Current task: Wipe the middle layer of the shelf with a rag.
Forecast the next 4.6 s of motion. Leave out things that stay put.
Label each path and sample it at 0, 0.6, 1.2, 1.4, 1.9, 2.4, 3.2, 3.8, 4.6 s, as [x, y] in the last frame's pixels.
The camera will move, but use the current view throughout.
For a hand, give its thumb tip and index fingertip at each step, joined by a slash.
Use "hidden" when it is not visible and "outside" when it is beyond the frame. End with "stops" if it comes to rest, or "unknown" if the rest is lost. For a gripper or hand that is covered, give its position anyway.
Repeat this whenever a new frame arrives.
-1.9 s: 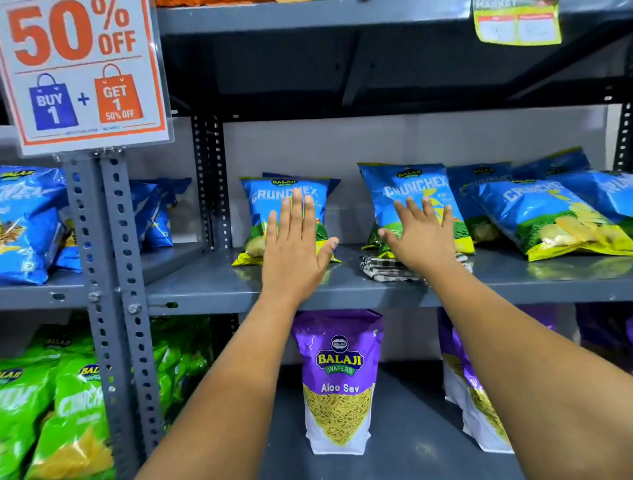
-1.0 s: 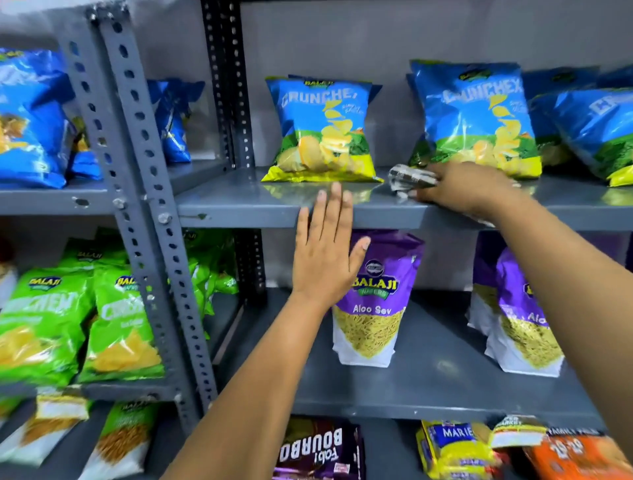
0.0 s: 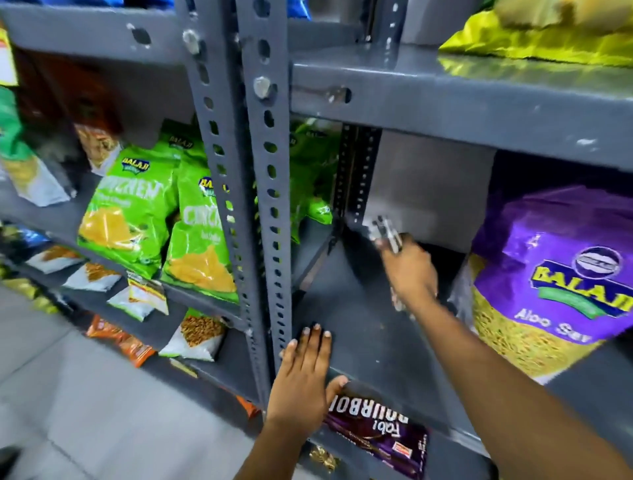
black-and-white checkered rag: [390, 247] [370, 260] [359, 292] [367, 285] [352, 335] [361, 337] [398, 378] [410, 400] [510, 435]
left hand: [342, 369]/[321, 327] [343, 370]/[322, 330] [306, 361]/[279, 321] [305, 363]/[279, 322] [300, 363]/[276, 322] [295, 367]/[276, 323] [301, 367]/[277, 323] [296, 366]/[277, 323] [379, 355]/[365, 319]
right hand: [381, 239]/[395, 245] [366, 269]/[368, 250] [357, 297]/[354, 281] [364, 279]/[359, 270] [352, 342]/[337, 323] [360, 342]/[346, 320] [405, 382]/[372, 362] [421, 408]/[390, 385] outside/[500, 434]

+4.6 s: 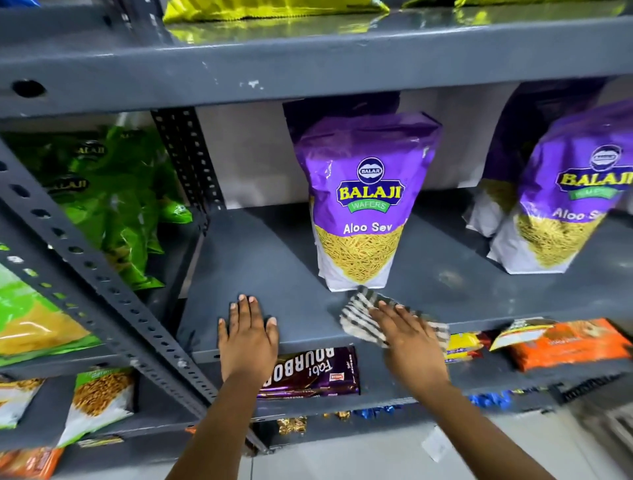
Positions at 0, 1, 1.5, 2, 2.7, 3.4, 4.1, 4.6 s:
black-and-white checkered rag: [381, 320] [461, 307] [419, 207] [417, 228] [421, 232] [432, 263] [458, 303] [384, 324]
left hand: [269, 315]/[248, 292] [335, 293]/[311, 274] [336, 290]/[311, 274] [339, 296]/[315, 290] [342, 292]/[311, 275] [335, 293]/[310, 273] [336, 293]/[311, 273] [312, 308]/[288, 292]
right hand: [391, 371]/[374, 322] [491, 323]/[454, 296] [403, 231]/[398, 215] [410, 242]/[397, 229] [433, 233]/[418, 222] [446, 263]/[421, 255] [478, 296]/[438, 302] [363, 354]/[341, 329]

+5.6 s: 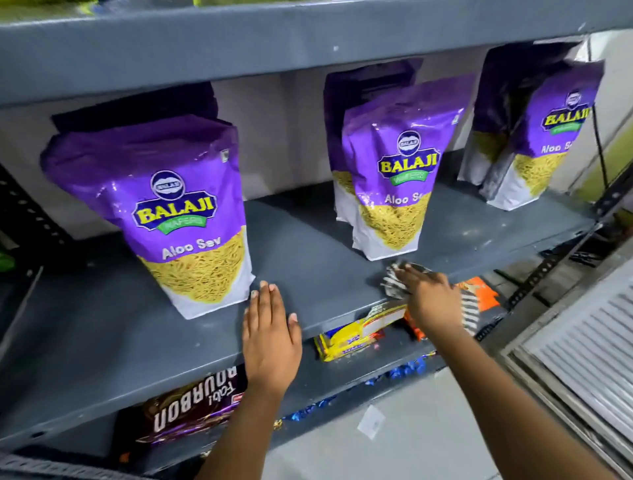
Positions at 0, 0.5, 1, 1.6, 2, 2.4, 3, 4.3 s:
black-and-white checkered rag: [427, 294] [483, 265] [455, 194] [443, 211] [528, 250] [446, 213] [492, 197] [442, 269]
left hand: [288, 316]/[272, 296] [343, 271]/[321, 254] [355, 266]/[329, 267] [358, 264]/[329, 263] [356, 268]/[330, 258] [349, 269]/[326, 250] [363, 262]/[327, 252] [367, 263]/[349, 242]
right hand: [416, 291]/[398, 267] [471, 262]/[444, 249] [452, 187]/[433, 176] [453, 214]/[421, 213] [546, 244]/[506, 250] [437, 220]/[413, 211] [506, 197]/[479, 190] [460, 265]/[429, 247]

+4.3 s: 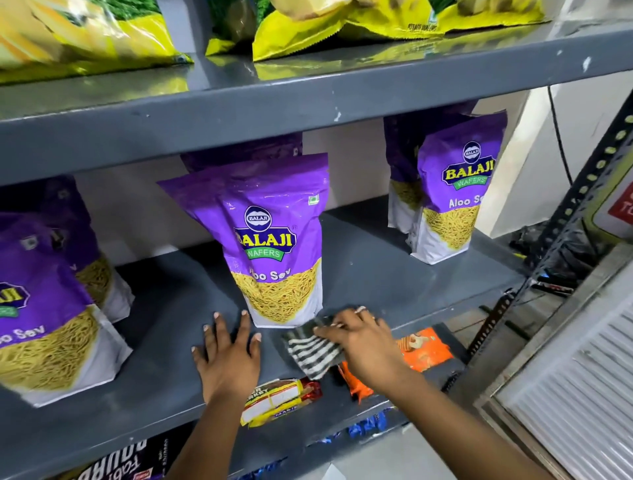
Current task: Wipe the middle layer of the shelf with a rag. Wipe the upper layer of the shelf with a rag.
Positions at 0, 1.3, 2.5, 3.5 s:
black-and-white checkered rag: [324, 346] [390, 313] [157, 371] outside
left hand: [254, 333]/[241, 308] [254, 335]/[247, 312] outside outside
right hand: [346, 341]/[313, 319] [367, 331]/[368, 300] [151, 393]/[149, 374] outside

